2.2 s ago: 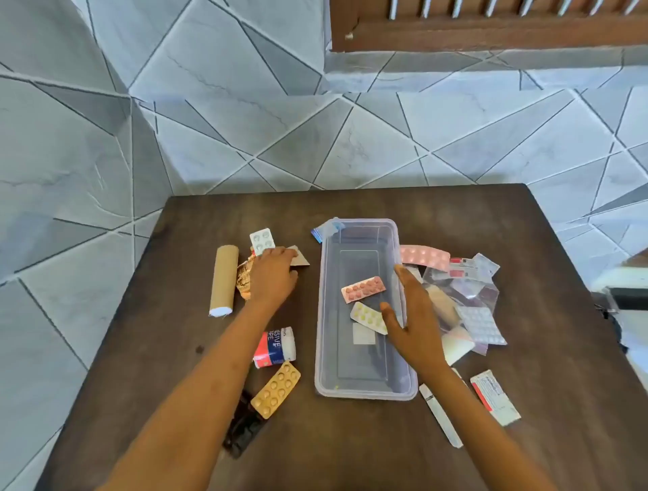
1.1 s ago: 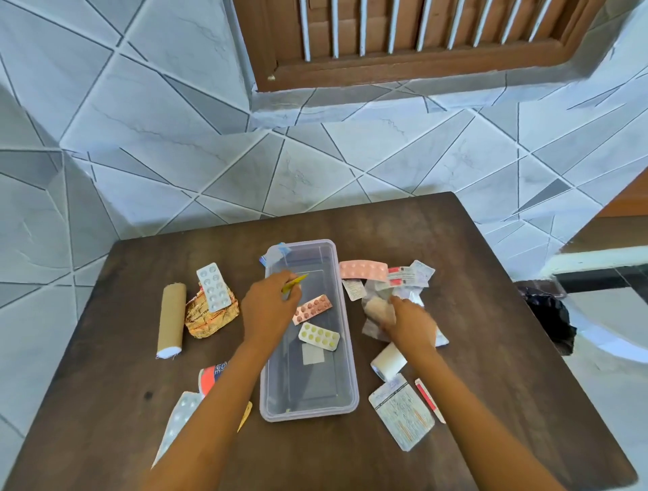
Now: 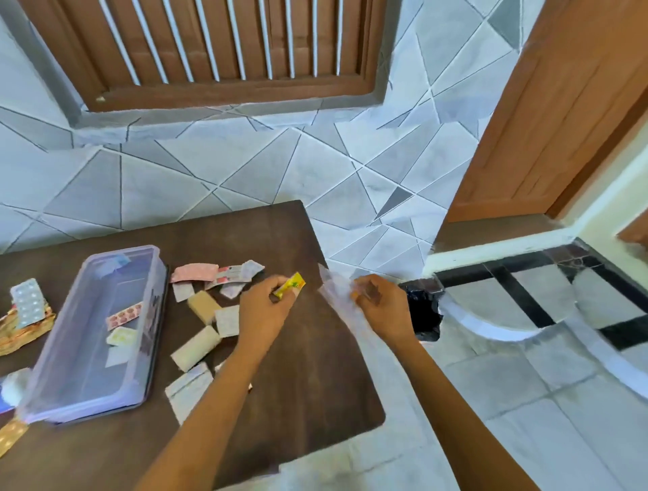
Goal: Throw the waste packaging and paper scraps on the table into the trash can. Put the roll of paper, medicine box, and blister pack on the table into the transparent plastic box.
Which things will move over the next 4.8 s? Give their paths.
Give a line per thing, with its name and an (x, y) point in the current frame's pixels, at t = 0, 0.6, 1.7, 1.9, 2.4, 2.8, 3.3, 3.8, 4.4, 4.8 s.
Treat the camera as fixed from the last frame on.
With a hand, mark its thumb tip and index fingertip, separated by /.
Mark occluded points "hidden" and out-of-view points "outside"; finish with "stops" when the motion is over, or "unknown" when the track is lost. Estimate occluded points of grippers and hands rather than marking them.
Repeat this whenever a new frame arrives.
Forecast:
yellow wrapper scrap: (291, 284) (424, 272) (402, 309) hidden hidden hidden hidden hidden hidden hidden
clear plastic bag: (339, 296) (470, 287) (419, 308) (411, 318) (419, 288) hidden hidden hidden hidden hidden
left hand: (295, 287)/(295, 288) (424, 273)/(425, 278) (401, 311)/(402, 310) (400, 319)/(400, 316) (418, 284)/(412, 279) (450, 240)/(436, 230) (446, 252)/(417, 230) (338, 445)/(274, 434) (144, 463)/(72, 443) (137, 361)/(109, 332)
right hand: (357, 294)/(352, 290) (488, 286)/(474, 274) (427, 314)/(419, 305) (419, 322)/(412, 314) (434, 287)/(433, 280) (471, 244)/(469, 231) (466, 255)/(452, 228) (374, 394)/(344, 344) (220, 410)/(207, 357) (191, 336)/(188, 299)

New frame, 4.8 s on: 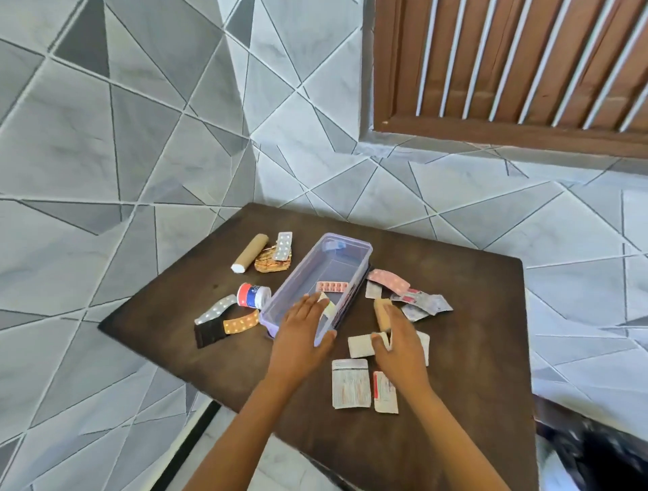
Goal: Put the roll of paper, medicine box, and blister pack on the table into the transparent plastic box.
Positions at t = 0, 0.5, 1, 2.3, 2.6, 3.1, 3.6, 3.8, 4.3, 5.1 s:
white bandage roll: (364, 345) (375, 343) (365, 317) (293, 288) (288, 283) (279, 315) stops
short tan bandage roll: (383, 313) (383, 313) (385, 306) (310, 331) (306, 329) (301, 330) stops
red and blue adhesive tape roll: (253, 297) (253, 297) (253, 297) (253, 297) (253, 297) (253, 297) (253, 297) (261, 289) (283, 267) (315, 314)
left hand: (336, 328)/(328, 296) (367, 347)/(372, 329) (354, 324)/(361, 305) (290, 295)/(298, 280) (292, 292)/(305, 264) (288, 299)/(299, 293) (292, 307)/(306, 299) (275, 275)/(283, 270) (281, 280)/(291, 254) (344, 358)/(360, 352)
right hand: (375, 333)/(385, 303) (387, 311)/(399, 298) (378, 305)/(386, 310) (313, 330)/(313, 310) (312, 325)/(318, 306) (304, 324)/(313, 316) (312, 326)/(310, 320) (308, 313)/(321, 287) (321, 308)/(343, 293) (382, 373)/(397, 367)

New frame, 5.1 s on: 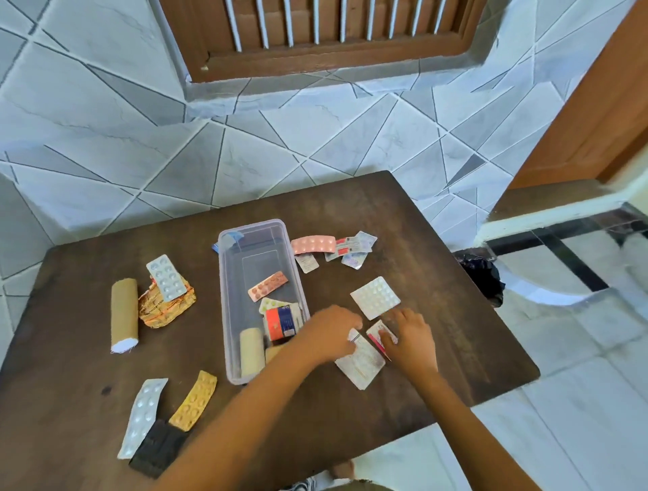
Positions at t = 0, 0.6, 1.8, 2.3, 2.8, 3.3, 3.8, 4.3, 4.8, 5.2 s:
large white printed medicine strip: (359, 361) (344, 320) (267, 306) (259, 304) stops
white medicine strip with red stripe: (381, 339) (374, 296) (287, 301) stops
long pink blister pack: (314, 244) (314, 244) (314, 244) (322, 243) (294, 204) (256, 259) stops
silver medicine strip with red marks: (345, 246) (345, 246) (345, 246) (340, 250) (334, 231) (286, 251) (279, 262) (277, 272) stops
yellow blister pack: (193, 400) (193, 400) (193, 400) (193, 400) (193, 400) (193, 400) (193, 400) (193, 400) (196, 394) (260, 290)
left hand: (355, 343)/(359, 326) (334, 301)/(333, 301) (262, 280)/(261, 276) (311, 251)/(316, 228) (300, 212)/(290, 201) (241, 247)/(244, 246) (235, 263)/(236, 258) (204, 313)/(206, 314) (205, 385)/(193, 376) (255, 278)/(256, 270)
right hand: (380, 329)/(384, 314) (381, 302)/(380, 292) (295, 277)/(289, 258) (345, 253)/(347, 227) (333, 231)/(342, 215) (278, 256)/(287, 240) (254, 270)/(263, 250) (263, 276)/(265, 254) (289, 310)/(294, 272) (291, 307)/(294, 272)

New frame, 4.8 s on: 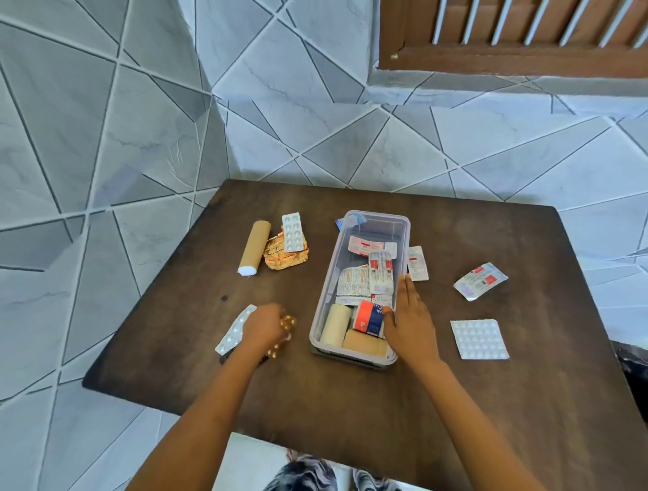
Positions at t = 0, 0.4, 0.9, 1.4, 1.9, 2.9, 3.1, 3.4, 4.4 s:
yellow blister pack: (280, 335) (364, 275) (342, 289) stops
long silver blister pack: (235, 330) (235, 330) (235, 330) (261, 313) (309, 273) (355, 286) (357, 289) (357, 288) (350, 281)
wide white blister pack: (479, 339) (479, 339) (479, 339) (472, 333) (450, 293) (371, 289) (372, 290) (378, 287) (378, 292)
left hand: (289, 332)/(282, 320) (364, 262)/(367, 257) (315, 274)/(318, 268) (262, 330)/(255, 309) (323, 268)/(305, 251) (370, 256)/(361, 236) (363, 258)/(360, 248) (360, 264)/(359, 258) (422, 259)/(427, 248)
right hand: (383, 306)/(402, 273) (386, 304)/(403, 273) (427, 323)/(442, 301) (454, 340)/(485, 334) (461, 293)/(468, 290) (377, 285)/(381, 263) (375, 290)/(382, 270) (385, 274)/(393, 252) (477, 275)/(504, 264)

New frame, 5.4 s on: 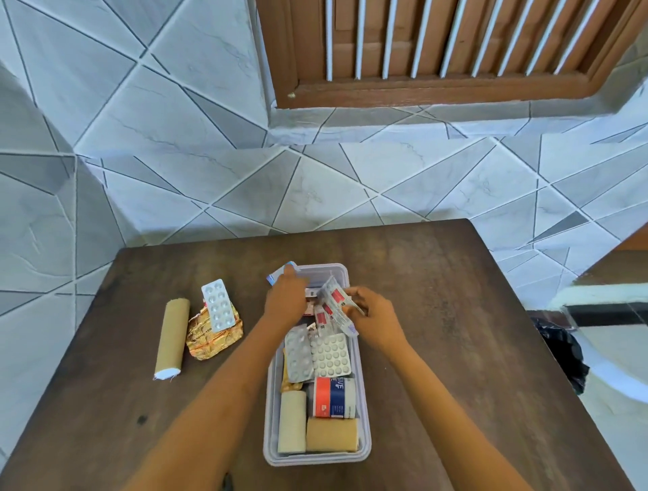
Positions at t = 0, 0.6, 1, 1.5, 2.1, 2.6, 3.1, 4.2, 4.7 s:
silver medicine strip with red marks: (339, 305) (302, 312) (321, 309) (321, 309) (321, 309) (321, 309) hidden hidden hidden
long brown paper roll: (172, 338) (172, 338) (172, 328) (181, 334) (183, 321) (294, 312) stops
small silver blister pack: (218, 305) (218, 305) (218, 305) (214, 303) (225, 290) (326, 300) (323, 315) (319, 304) (319, 304)
orange foil medicine strip: (214, 333) (214, 333) (214, 333) (214, 333) (214, 333) (214, 333) (214, 333) (220, 307) (320, 339)
left hand: (301, 285)/(301, 271) (234, 313)/(242, 304) (184, 355)/(172, 334) (180, 346)/(160, 325) (183, 333)/(160, 310) (298, 326)/(291, 301) (292, 313)/(291, 310) (206, 320)/(184, 301) (301, 340)/(301, 319)
right hand: (348, 306)/(342, 293) (310, 312)/(305, 296) (271, 325)/(273, 297) (211, 324)/(226, 304) (229, 302)/(238, 297) (328, 317)/(326, 310) (329, 322)/(330, 295) (328, 312)/(337, 279) (341, 343)/(348, 309)

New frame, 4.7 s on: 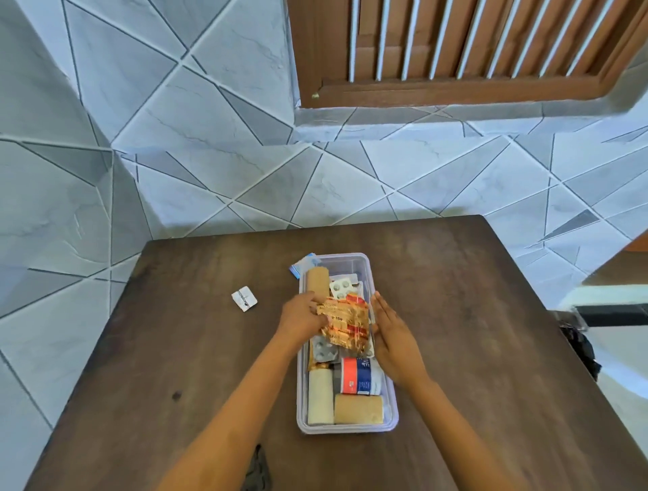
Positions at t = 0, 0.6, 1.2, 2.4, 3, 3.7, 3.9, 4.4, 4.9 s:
black blister pack: (257, 471) (257, 471) (247, 480) (332, 347) (327, 352) stops
tiny white pill packet: (244, 298) (244, 298) (244, 298) (244, 298) (252, 296) (245, 296) (264, 271) (320, 272) (343, 277)
small blue sachet: (305, 265) (305, 265) (305, 265) (305, 265) (296, 268) (289, 259) (308, 245) (347, 285) (358, 288)
left hand: (327, 323)/(326, 303) (335, 335)/(335, 318) outside/(240, 440) (327, 344)/(321, 338) (256, 304)/(248, 283) (252, 298)/(243, 285) (255, 269)/(258, 259) (307, 273)/(313, 260) (337, 279)/(339, 270)
right hand: (367, 322)/(371, 294) (371, 329)/(375, 301) (361, 374)/(380, 335) (364, 326)/(374, 295) (293, 258)/(297, 247) (290, 258)/(293, 249) (311, 239)/(313, 235) (356, 273)/(350, 261) (370, 298)/(373, 278)

